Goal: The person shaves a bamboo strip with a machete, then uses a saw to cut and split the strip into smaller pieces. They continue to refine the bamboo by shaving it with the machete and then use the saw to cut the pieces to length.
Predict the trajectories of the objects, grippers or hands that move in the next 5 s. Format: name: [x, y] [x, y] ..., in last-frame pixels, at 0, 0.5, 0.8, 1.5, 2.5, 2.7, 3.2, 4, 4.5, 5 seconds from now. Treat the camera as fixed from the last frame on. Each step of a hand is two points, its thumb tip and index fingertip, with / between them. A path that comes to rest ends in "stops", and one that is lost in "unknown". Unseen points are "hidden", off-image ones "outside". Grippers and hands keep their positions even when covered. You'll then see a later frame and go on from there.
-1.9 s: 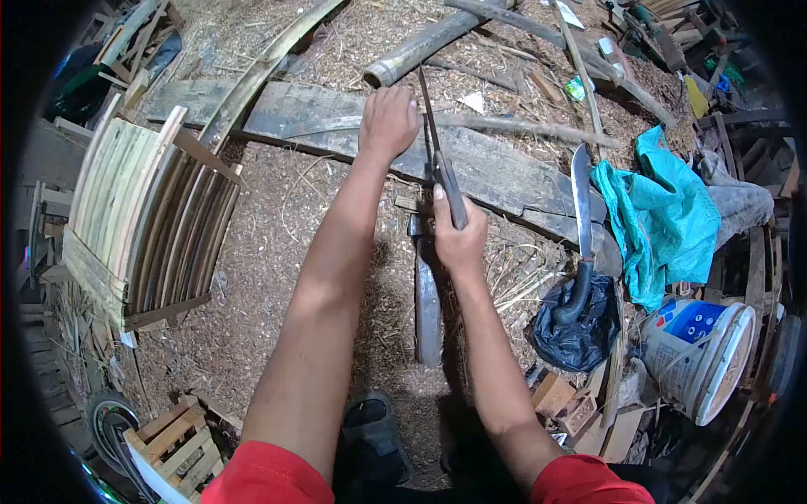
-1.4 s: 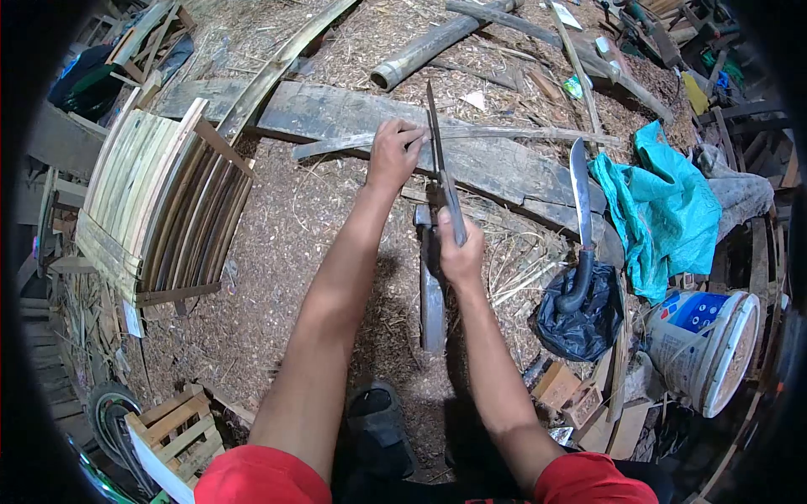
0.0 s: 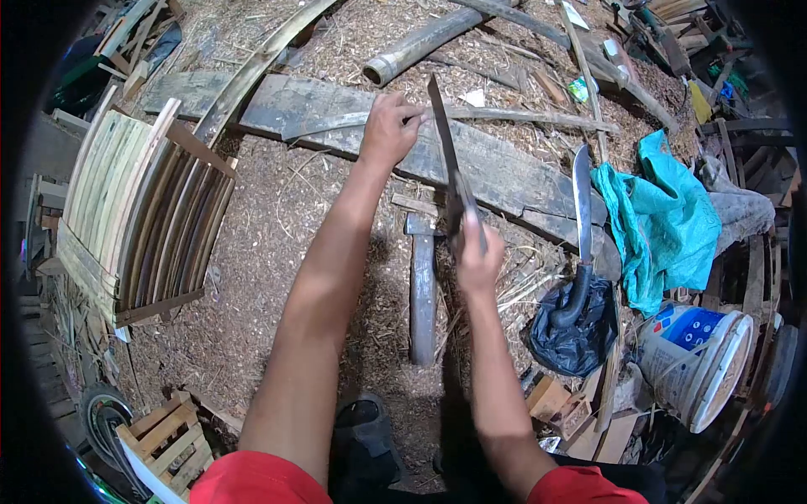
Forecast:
hand saw: [454, 170] [444, 150] [442, 154] [444, 140] [445, 138] [453, 186] [445, 139] [482, 181] [453, 195] [441, 198]
thin bamboo strip: [454, 113] [451, 112] [449, 112] [448, 114] [452, 112] [455, 115] [452, 113] [461, 125] [461, 144] [452, 143]
left hand: [424, 117]/[423, 108] [421, 117]/[422, 109] [423, 118]/[422, 109] [423, 121]/[422, 113] [421, 119]/[422, 111] [422, 119]/[423, 111] [422, 118]/[422, 110] [424, 135]/[419, 125] [419, 150]/[420, 139] [417, 152]/[418, 141]
right hand: [469, 216]/[462, 247] [458, 190]/[449, 220] [451, 197]/[444, 225] [458, 183]/[450, 210] [464, 186]/[450, 217] [463, 231]/[453, 259] [467, 172]/[457, 204] [468, 236]/[457, 246] [451, 252]/[445, 270] [454, 259]/[444, 281]

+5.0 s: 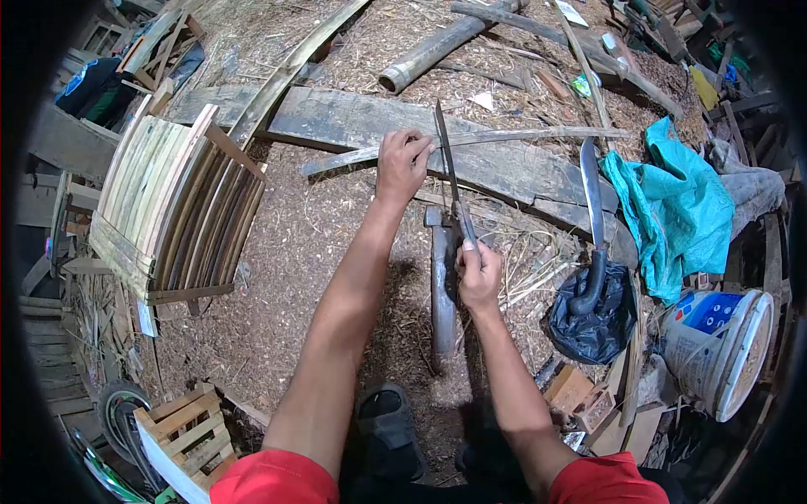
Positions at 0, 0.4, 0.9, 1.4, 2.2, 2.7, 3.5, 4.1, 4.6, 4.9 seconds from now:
hand saw: [454, 186] [456, 196] [453, 182] [451, 177] [454, 195] [459, 200] [453, 173] [457, 206] [452, 179] [461, 207]
right hand: [468, 241]/[461, 264] [467, 246]/[464, 267] [467, 235]/[462, 258] [464, 231]/[462, 249] [465, 250]/[464, 270] [465, 251]/[459, 270] [469, 226]/[466, 248] [467, 258]/[462, 282] [465, 230]/[463, 254] [474, 254]/[464, 276]

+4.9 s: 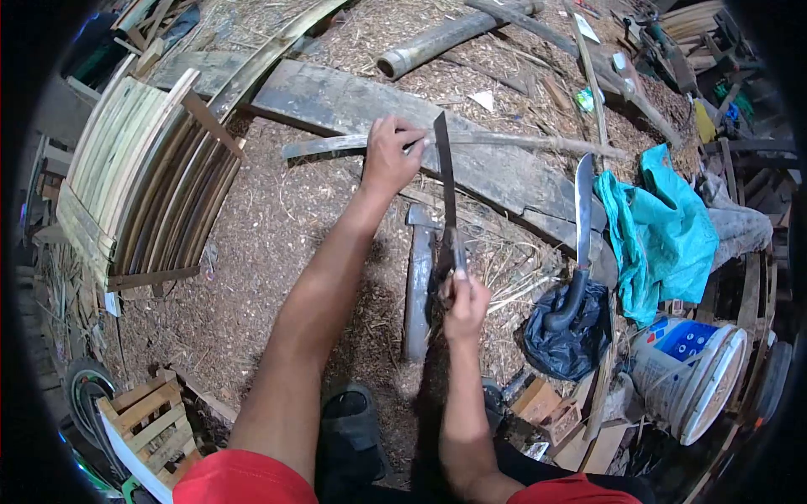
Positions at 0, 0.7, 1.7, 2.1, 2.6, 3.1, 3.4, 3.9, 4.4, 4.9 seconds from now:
hand saw: [450, 210] [444, 213] [444, 113] [456, 130] [488, 162] [485, 116] [469, 129] [471, 116] [477, 135] [484, 162]
thin bamboo strip: [456, 137] [455, 138] [455, 122] [462, 123] [479, 120] [479, 123] [475, 121] [476, 114] [475, 116] [478, 127]
left hand: [423, 141]/[425, 131] [425, 142]/[425, 131] [422, 93]/[410, 84] [424, 117]/[426, 102] [445, 106]/[440, 106] [444, 97]/[433, 90] [438, 95]/[427, 83] [445, 116]/[434, 88] [445, 117]/[438, 96] [443, 104]/[435, 104]
right hand: [458, 262]/[445, 284] [452, 275]/[440, 295] [454, 182]/[442, 210] [463, 182]/[452, 207] [465, 221]/[460, 248] [470, 188]/[461, 218] [460, 203]/[449, 230] [475, 179]/[464, 208] [484, 205]/[476, 234] [469, 233]/[468, 240]

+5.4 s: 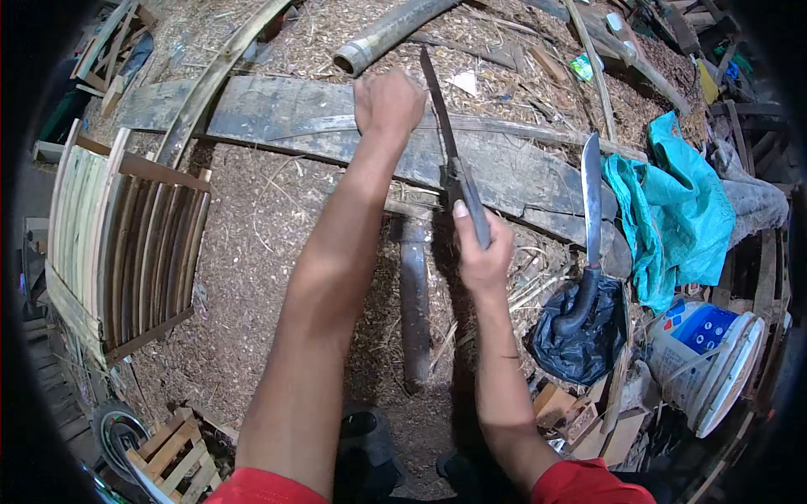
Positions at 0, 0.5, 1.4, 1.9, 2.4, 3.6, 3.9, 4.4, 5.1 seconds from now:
hand saw: [450, 149] [446, 213] [711, 337] [661, 403] stops
thin bamboo strip: [460, 122] [459, 122] [470, 127] [480, 152] [421, 84] [368, 278] [385, 248] [409, 303] [404, 290]
machete with black handle: [593, 237] [593, 237] [593, 237] [593, 237] [598, 243] [351, 239] [366, 285] [590, 90] [525, 194]
left hand: [409, 87]/[402, 91] [407, 86]/[401, 88] [423, 139]/[415, 123] [391, 183]/[377, 176] [367, 97]/[329, 88] [347, 350]/[367, 354] [354, 327]/[375, 337] [367, 370]/[374, 384] [363, 340]/[412, 348]
right hand: [460, 208]/[461, 237] [445, 268]/[440, 285] [523, 196]/[533, 195] [563, 233]/[574, 228] [579, 262]/[580, 262] [502, 229]/[502, 213] [494, 261]/[490, 245] [603, 143]/[605, 134] [542, 229]/[549, 204]

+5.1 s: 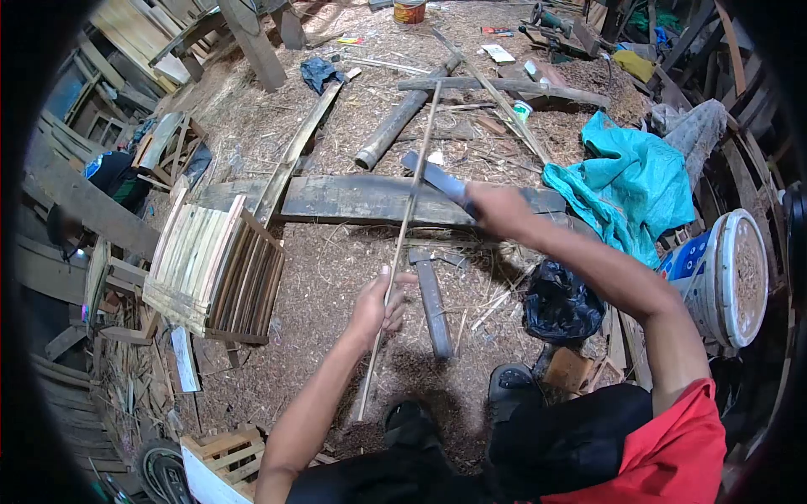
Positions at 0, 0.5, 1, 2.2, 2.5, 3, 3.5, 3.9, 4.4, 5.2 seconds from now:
thin bamboo strip: [401, 242] [392, 246] [398, 257] [427, 258] [405, 231] [404, 247] [410, 251] [419, 234] [425, 225] [386, 256]
machete with black handle: [448, 192] [393, 228] [382, 250] [530, 118] [518, 114] [415, 215] [477, 135] [469, 129] [456, 110] [407, 203]
left hand: [386, 268]/[414, 281] [373, 267]/[412, 273] [385, 265]/[423, 266] [393, 290]/[434, 312] [387, 260]/[428, 278] [395, 279]/[404, 266] [397, 293]/[407, 282] [397, 295]/[408, 295] [411, 266]/[421, 272] [395, 240]/[398, 261]
right hand: [477, 213]/[474, 198] [464, 219]/[458, 208] [461, 242]/[460, 230] [543, 130]/[542, 124] [520, 145]/[531, 152] [477, 229]/[473, 214] [507, 156]/[510, 148] [510, 148]/[509, 136] [440, 133]/[451, 149] [475, 181]/[475, 171]

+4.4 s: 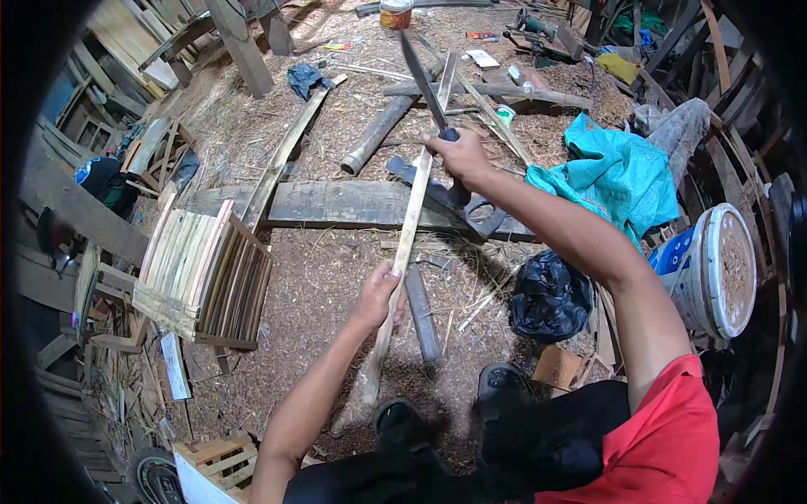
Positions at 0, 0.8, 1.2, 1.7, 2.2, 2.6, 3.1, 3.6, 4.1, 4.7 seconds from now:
thin bamboo strip: [410, 227] [372, 257] [332, 193] [257, 96] [239, 2] [218, 4] [200, 49] [203, 26] [194, 41] [213, 48]
machete with black handle: [438, 113] [401, 199] [465, 110] [382, 138] [329, 89] [325, 134] [337, 171] [375, 206] [367, 211] [379, 204]
left hand: [397, 267]/[407, 274] [380, 242]/[384, 262] [329, 185]/[345, 201] [190, 2]/[253, 2] outside unknown
right hand: [423, 136]/[435, 152] [458, 183]/[459, 173] [467, 143]/[483, 149] [382, 180]/[401, 198] [312, 141]/[331, 159] [317, 179]/[335, 188] [342, 217]/[358, 226] [370, 242]/[388, 259] [348, 238]/[367, 253] [367, 226]/[378, 236]

